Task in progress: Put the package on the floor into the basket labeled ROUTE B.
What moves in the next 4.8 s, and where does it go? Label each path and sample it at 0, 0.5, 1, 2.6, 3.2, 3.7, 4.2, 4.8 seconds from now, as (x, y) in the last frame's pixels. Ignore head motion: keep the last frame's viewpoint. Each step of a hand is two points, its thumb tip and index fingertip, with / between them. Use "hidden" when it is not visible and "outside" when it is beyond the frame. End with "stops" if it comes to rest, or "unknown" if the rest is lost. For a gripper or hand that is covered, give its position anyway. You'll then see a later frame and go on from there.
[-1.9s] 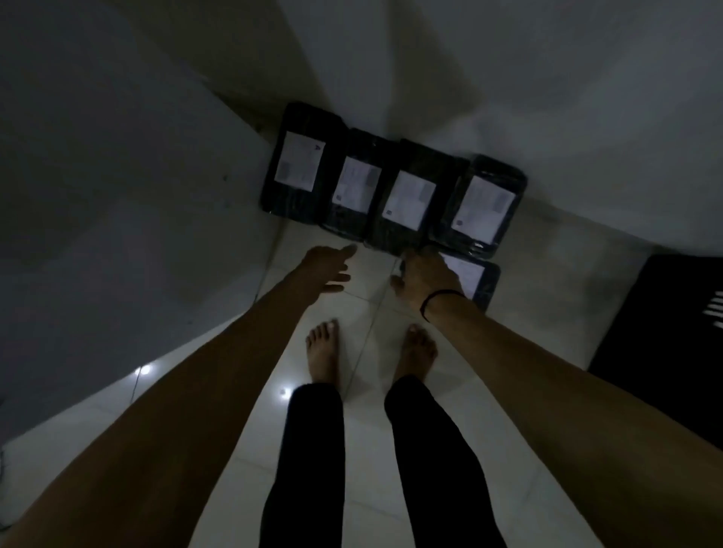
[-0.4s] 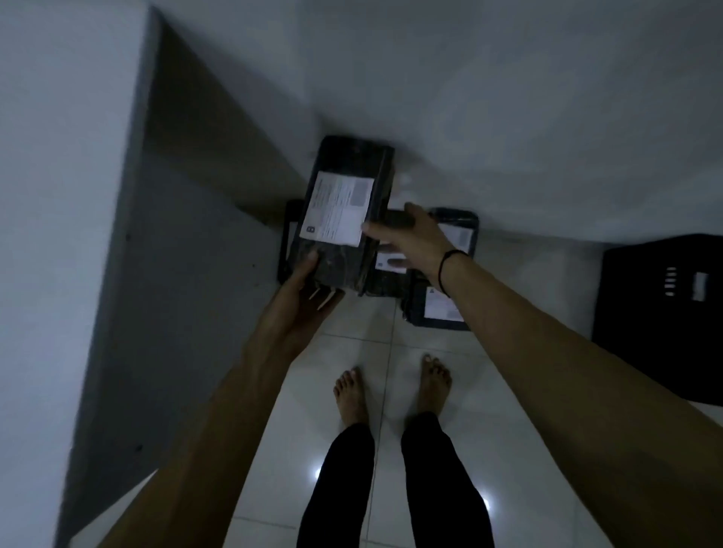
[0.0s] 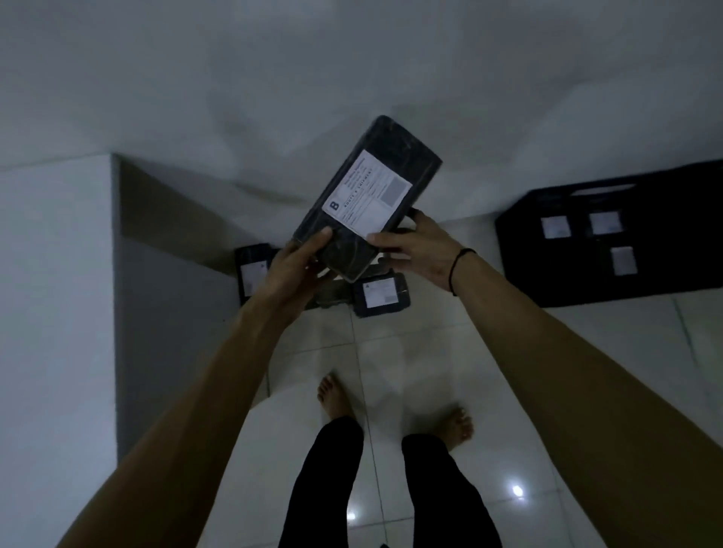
black wrapped package with B label: (367, 197) (711, 298) outside outside (670, 262) (686, 261) (703, 259) (703, 259)
left hand: (338, 234)/(337, 229) outside/(722, 250) outside outside unknown
right hand: (373, 244)/(397, 211) outside outside outside (719, 258)/(698, 235) unknown

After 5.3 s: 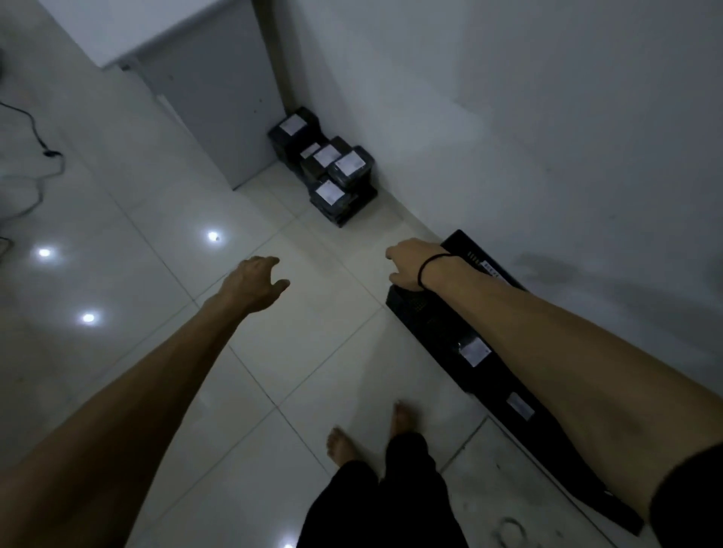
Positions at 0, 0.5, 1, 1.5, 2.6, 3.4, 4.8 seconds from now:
long dark wrapped package with B label: (325, 156) (325, 156) (325, 156) (325, 156) (296, 120) (358, 136) (620, 400)
left hand: (288, 280)/(275, 257) (259, 173)/(259, 167) (278, 151)/(277, 151) (319, 169)/(311, 148) (273, 123)/(271, 114) (338, 104)/(343, 123) (616, 379)/(614, 382)
right hand: (395, 275)/(396, 260) (329, 166)/(337, 160) (314, 131)/(320, 134) (324, 160)/(330, 159) (310, 128)/(320, 105) (339, 156)/(388, 136) (588, 400)/(648, 427)

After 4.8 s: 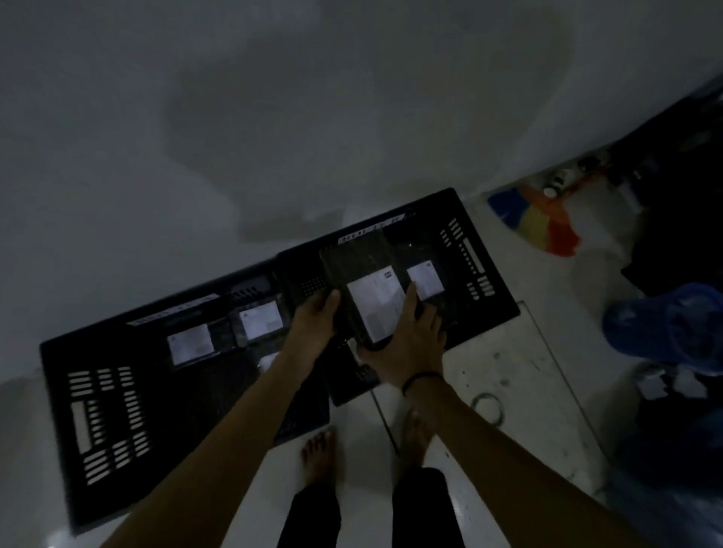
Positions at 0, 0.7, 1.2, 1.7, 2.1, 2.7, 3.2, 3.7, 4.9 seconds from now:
long dark wrapped package with B label: (371, 294) (360, 283) (353, 288) (364, 281) stops
left hand: (338, 289)/(345, 286) (347, 290)/(345, 286) (340, 294)/(338, 292) (351, 285)/(344, 281) (349, 287)/(340, 282) (361, 289)/(355, 263) (365, 313)/(365, 280) (371, 321)/(366, 288) unknown
right hand: (352, 346)/(414, 282) (350, 314)/(380, 277) (339, 314)/(373, 279) (353, 308)/(382, 274) (348, 308)/(367, 276) (362, 325)/(366, 293) (380, 326)/(383, 302) (395, 323)/(378, 301) unknown

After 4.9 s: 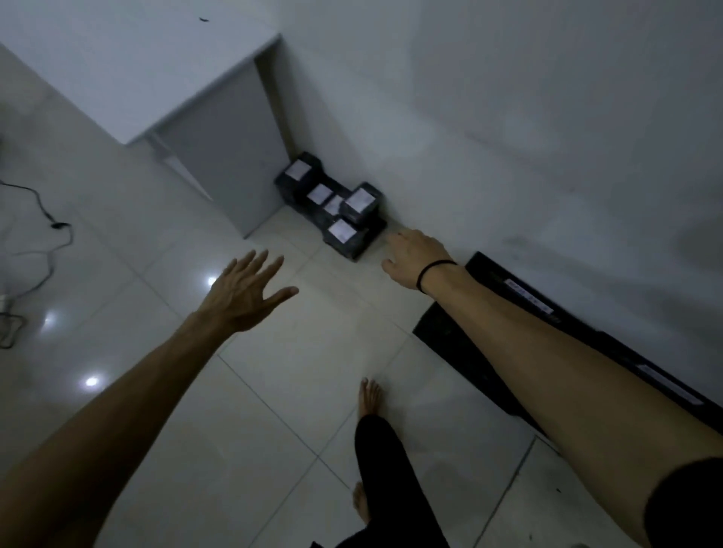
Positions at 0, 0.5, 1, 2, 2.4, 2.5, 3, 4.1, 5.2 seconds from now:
small black wrapped package with B label: (360, 200) (360, 200) (360, 200) (354, 185) (355, 175) (364, 191) (478, 309) (669, 414) (592, 379)
left hand: (290, 284)/(275, 252) (266, 214)/(257, 204) (297, 194)/(294, 190) (344, 178)/(345, 178) (352, 160)/(360, 162) (356, 186)/(366, 187) (497, 298)/(500, 284) (655, 387)/(659, 386) (596, 363)/(601, 346)
right hand: (383, 256)/(389, 246) (336, 214)/(347, 211) (339, 203)/(351, 205) (350, 195)/(350, 203) (357, 185)/(383, 179) (355, 206)/(384, 181) (457, 339)/(512, 318) (634, 418)/(696, 431) (568, 387)/(606, 389)

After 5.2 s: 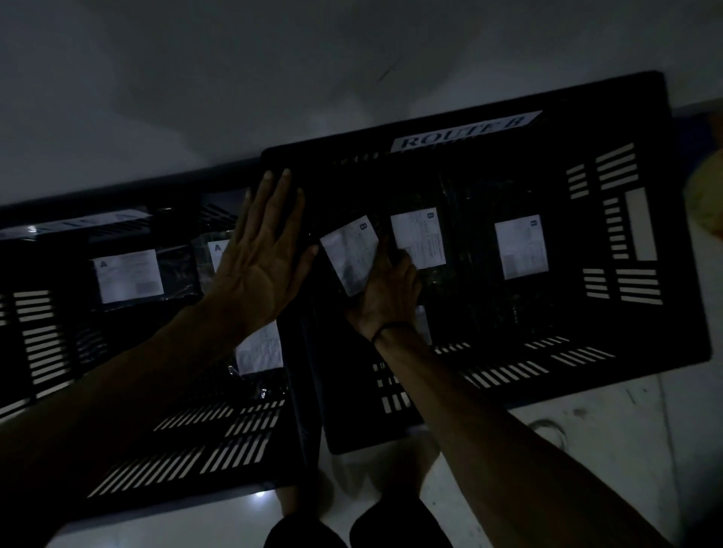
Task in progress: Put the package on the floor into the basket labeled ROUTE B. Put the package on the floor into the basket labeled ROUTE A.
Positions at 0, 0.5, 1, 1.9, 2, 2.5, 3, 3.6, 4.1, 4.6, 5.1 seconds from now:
small black wrapped package with B label: (352, 255) (343, 238) (350, 251) (349, 244) (348, 243) (346, 242) (347, 251) (347, 251) hidden hidden hidden
left hand: (312, 240)/(292, 189) (311, 240)/(292, 187) (311, 241)/(295, 190) (311, 263)/(325, 216) (313, 262)/(325, 215) (310, 265)/(323, 217) (325, 265)/(322, 216) outside unknown
right hand: (335, 304)/(392, 238) (327, 283)/(377, 227) (349, 302)/(358, 275) (391, 285)/(385, 276) (396, 289)/(386, 276) (367, 279)/(364, 249) (356, 288)/(356, 248) outside/(158, 500) unknown

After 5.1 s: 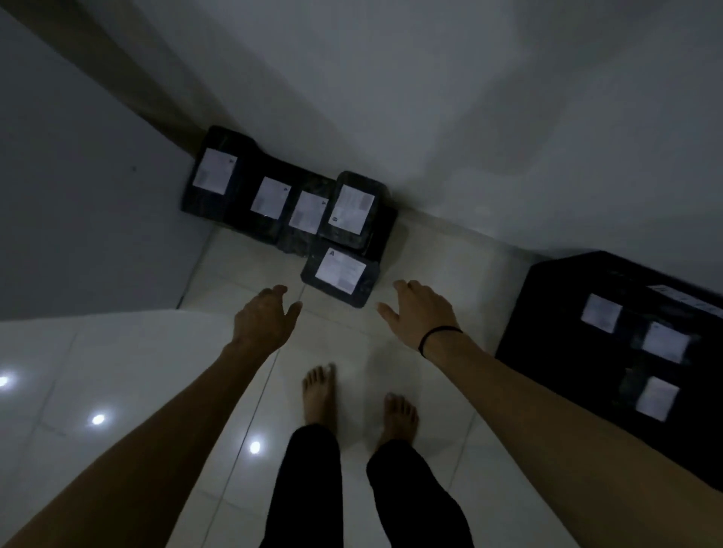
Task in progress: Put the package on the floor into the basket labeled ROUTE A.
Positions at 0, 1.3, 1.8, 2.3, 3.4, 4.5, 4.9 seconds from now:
black wrapped package with A label: (340, 272) (677, 410) outside outside (693, 348) (696, 357) (696, 357)
left hand: (300, 301)/(283, 286) (635, 401)/(607, 350) outside (722, 398)/(704, 385) (650, 350)/(630, 340) (385, 413)/(342, 364) (175, 358)/(153, 319)
right hand: (379, 302)/(398, 284) outside outside outside (674, 377)/(685, 352) (524, 417)/(513, 370) (333, 347)/(345, 314)

